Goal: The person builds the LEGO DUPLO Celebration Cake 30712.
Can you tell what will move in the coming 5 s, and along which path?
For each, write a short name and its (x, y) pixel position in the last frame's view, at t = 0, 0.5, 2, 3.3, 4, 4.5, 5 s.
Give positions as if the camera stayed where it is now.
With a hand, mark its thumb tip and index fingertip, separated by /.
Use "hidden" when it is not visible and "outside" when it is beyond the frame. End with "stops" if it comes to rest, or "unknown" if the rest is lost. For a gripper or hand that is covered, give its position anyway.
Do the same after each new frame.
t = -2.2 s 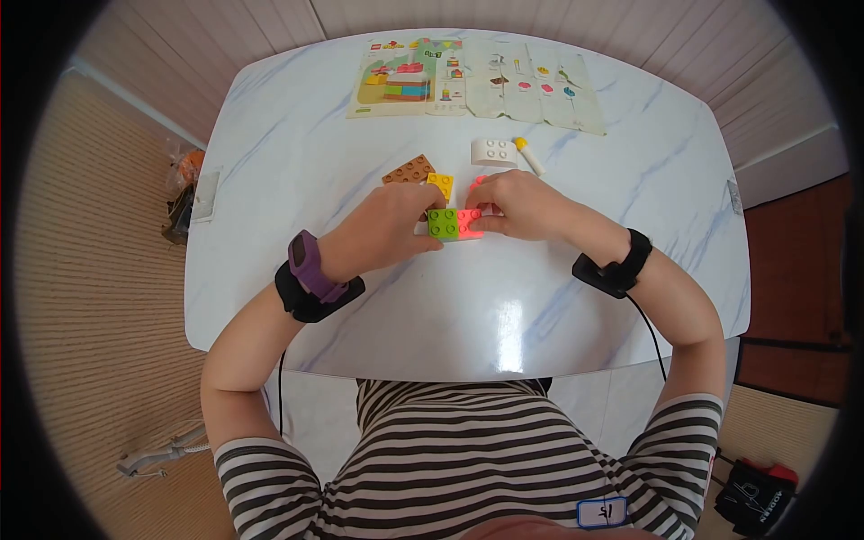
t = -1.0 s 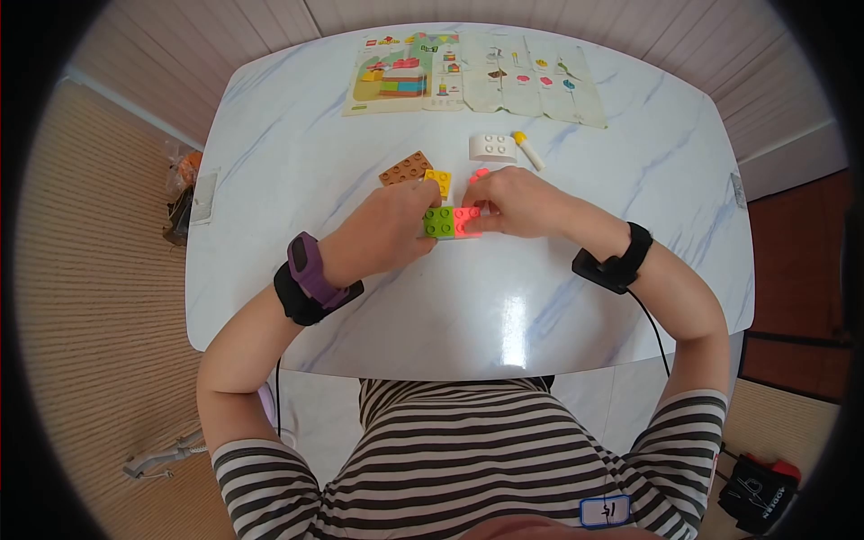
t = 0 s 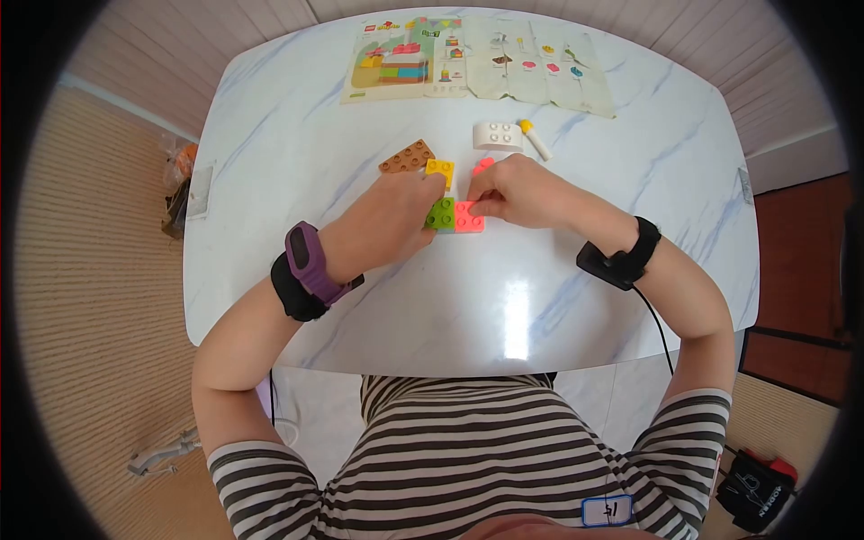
yellow square brick: (440, 171) (440, 171) (457, 151) (464, 159) (480, 171) (475, 159) (484, 190)
left hand: (425, 227)/(424, 202) (428, 232)/(432, 197) (448, 174)/(456, 136) (474, 188)/(450, 151) (469, 196)/(470, 154) (469, 189)/(469, 141) (452, 211)/(450, 171)
right hand: (478, 212)/(479, 207) (480, 213)/(480, 206) (480, 138)/(470, 116) (475, 179)/(468, 143) (490, 159)/(477, 152) (486, 180)/(475, 142) (497, 210)/(487, 180)

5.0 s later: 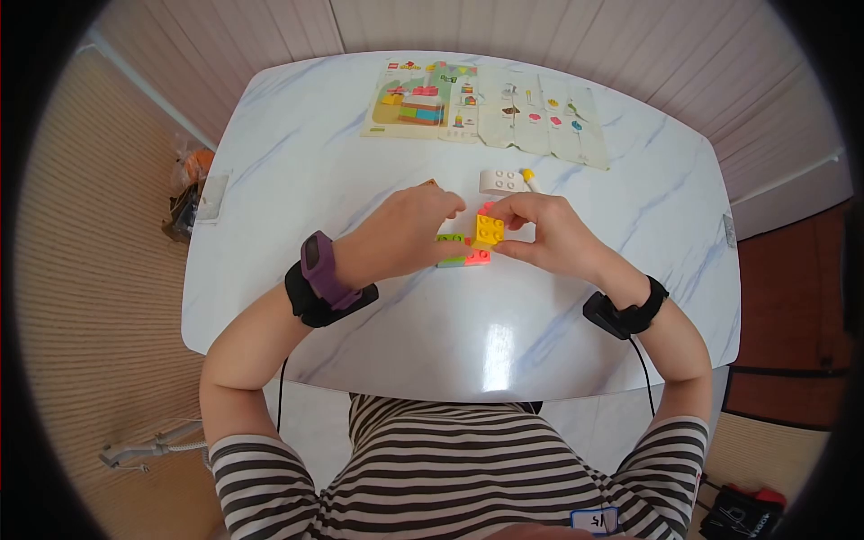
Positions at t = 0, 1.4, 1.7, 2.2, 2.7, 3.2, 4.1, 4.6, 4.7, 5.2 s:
yellow square brick: (489, 231) (479, 247) (478, 247) (479, 246) (479, 245) (479, 245) (479, 245) (478, 240) (475, 235) (475, 242)
left hand: (461, 247)/(461, 211) (446, 247)/(440, 239) (449, 246)/(440, 238) (447, 245)/(441, 238) (444, 208)/(415, 216) (412, 202)/(403, 199) (444, 230)/(434, 218) (440, 264)/(440, 234) (438, 260)/(441, 228) (406, 216)/(393, 186)
right hand: (499, 249)/(493, 222) (493, 261)/(483, 239) (495, 260)/(486, 241) (497, 258)/(485, 237) (535, 238)/(527, 222) (525, 235)/(517, 219) (520, 208)/(515, 198) (523, 210)/(517, 197) stops

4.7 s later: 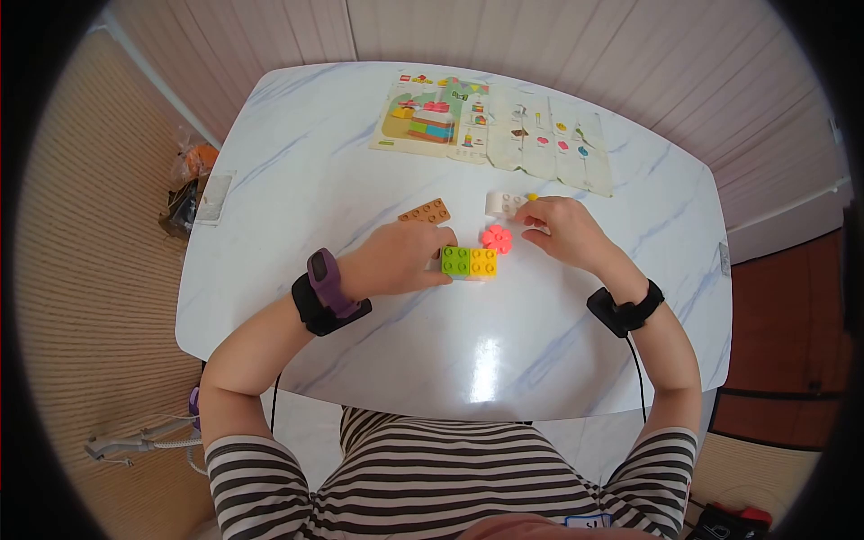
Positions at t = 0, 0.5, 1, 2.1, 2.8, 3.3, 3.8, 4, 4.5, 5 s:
brown 2x4 plate: (425, 213) (425, 213) (424, 218) (504, 231) (479, 248) (473, 256) stops
left hand: (442, 281)/(446, 250) (412, 235)/(401, 203) (410, 231)/(400, 212) (479, 256)/(481, 214) (449, 263)/(451, 234) (445, 274)/(445, 243) stops
right hand: (529, 235)/(524, 223) (531, 239)/(526, 226) (536, 242)/(528, 224) (526, 257)/(525, 223) (503, 267)/(503, 243) (496, 275)/(497, 251) stops

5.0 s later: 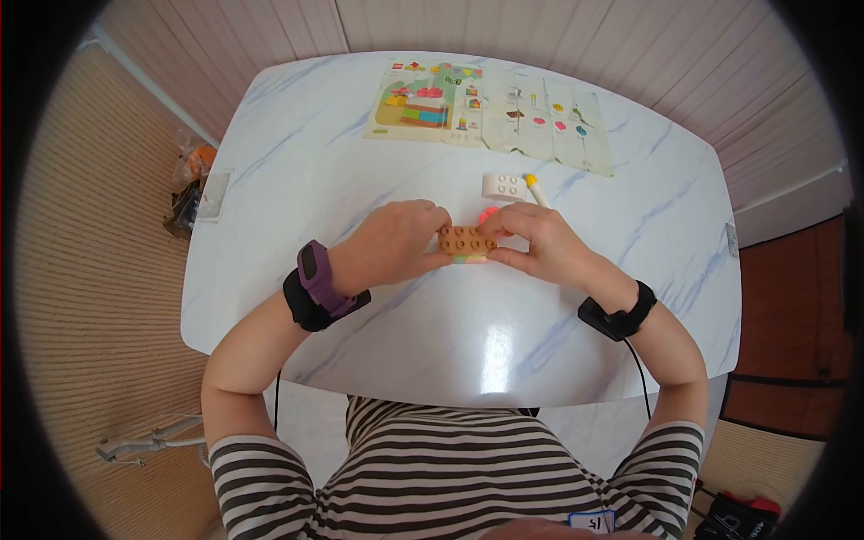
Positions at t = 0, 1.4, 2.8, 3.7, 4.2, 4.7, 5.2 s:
coral pink square brick: (477, 261) (477, 262) (454, 248) (477, 252) stops
brown 2x4 plate: (467, 240) (467, 240) (443, 226) (470, 237) stops
white curved brick: (505, 186) (505, 186) (505, 186) (501, 179) (481, 201) (478, 217) (475, 220)
blue square brick: hidden (452, 262) (435, 247) (451, 250) stops
left hand: (443, 260)/(441, 231) (447, 241)/(438, 230) (425, 246)/(422, 216) (454, 218)/(445, 188) (467, 217)/(463, 188) (460, 234)/(453, 205) (451, 239)/(449, 209)
right hand: (491, 259)/(489, 236) (492, 242)/(491, 228) (536, 204)/(538, 191) (522, 196)/(515, 169) (501, 222)/(491, 188) (505, 235)/(500, 212) (500, 236)/(494, 213)

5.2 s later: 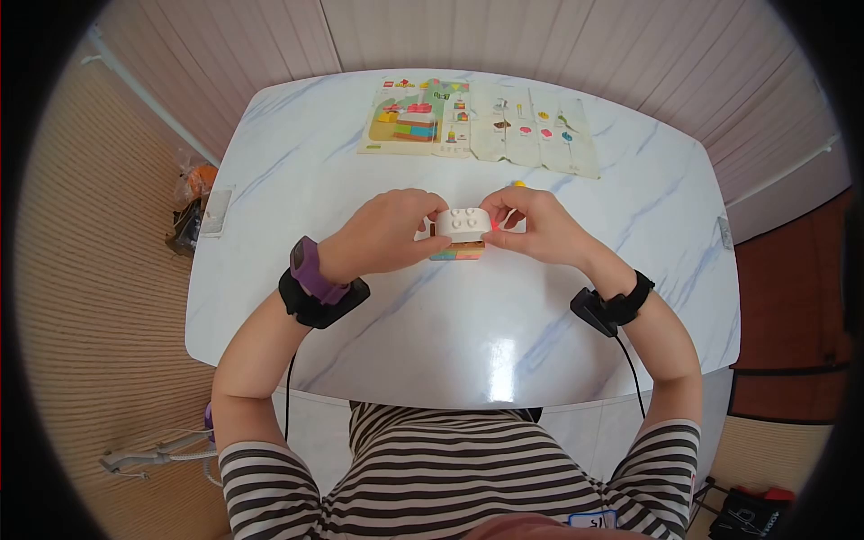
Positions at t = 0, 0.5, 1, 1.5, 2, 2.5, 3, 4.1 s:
coral pink flower piece: (494, 228) (494, 228) (494, 228) (494, 228) (494, 228) (494, 228) (489, 231) (464, 194)
left hand: (442, 244)/(439, 216) (437, 247)/(437, 222) (436, 250)/(438, 219) (445, 224)/(423, 223) (444, 225)/(431, 225) (429, 209)/(421, 209) (432, 221)/(428, 221) (467, 219)/(465, 182)
right hand: (489, 240)/(483, 218) (487, 247)/(482, 224) (487, 247)/(482, 223) (474, 229)/(480, 224) (475, 231)/(479, 228) (510, 221)/(506, 203) (494, 238)/(488, 221) (479, 202)/(478, 188)

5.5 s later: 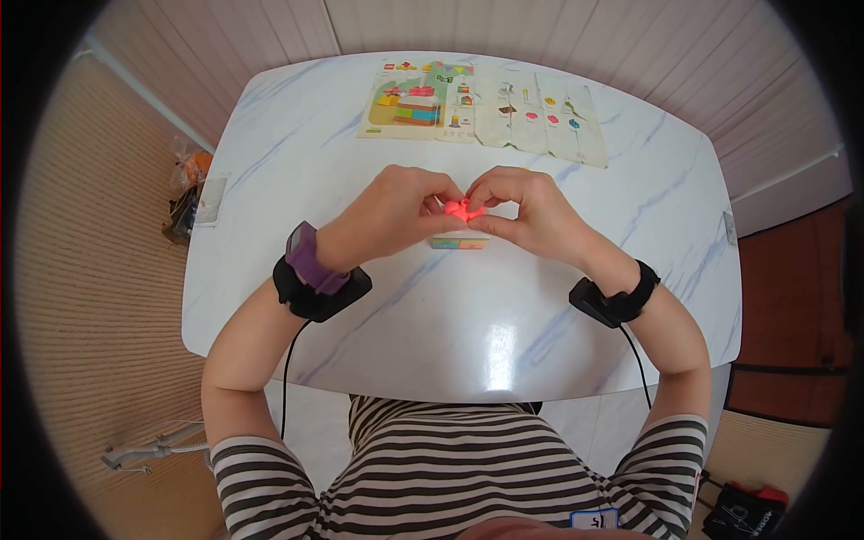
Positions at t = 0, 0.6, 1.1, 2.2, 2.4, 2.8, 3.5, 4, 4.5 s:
coral pink square brick: (471, 247) (471, 247) (471, 247) (471, 247) (471, 247) (471, 247) (471, 247) (486, 237) (487, 209)
white curved brick: (458, 232) (458, 232) (458, 232) (458, 232) (458, 232) (458, 232) (458, 232) (473, 219) (477, 189)
coral pink flower piece: (464, 209) (463, 214) (478, 208) (478, 208) (478, 208) (478, 208) (478, 208) (477, 203) (481, 173)
white candle with yellow flame: hidden hidden (529, 183) (493, 155) (489, 163) (488, 169) (485, 180) (482, 183) (486, 152)
blue square brick: (445, 246) (445, 246) (445, 246) (445, 246) (445, 246) (445, 246) (445, 246) (462, 236) (469, 207)
left hand: (455, 224)/(456, 205) (458, 239)/(457, 198) (450, 243)/(445, 213) (486, 179)/(486, 149) (485, 181)/(478, 156) (487, 185)/(479, 159) (483, 194)/(473, 173) (453, 243)/(454, 205) (455, 210)/(450, 186)
right hand: (475, 225)/(477, 212) (486, 220)/(485, 209) (537, 200)/(540, 172) (489, 166)/(491, 143) (490, 171)/(491, 153) (489, 177)/(493, 165) (487, 185)/(489, 173) (493, 239)/(491, 196) (482, 211)/(497, 188)

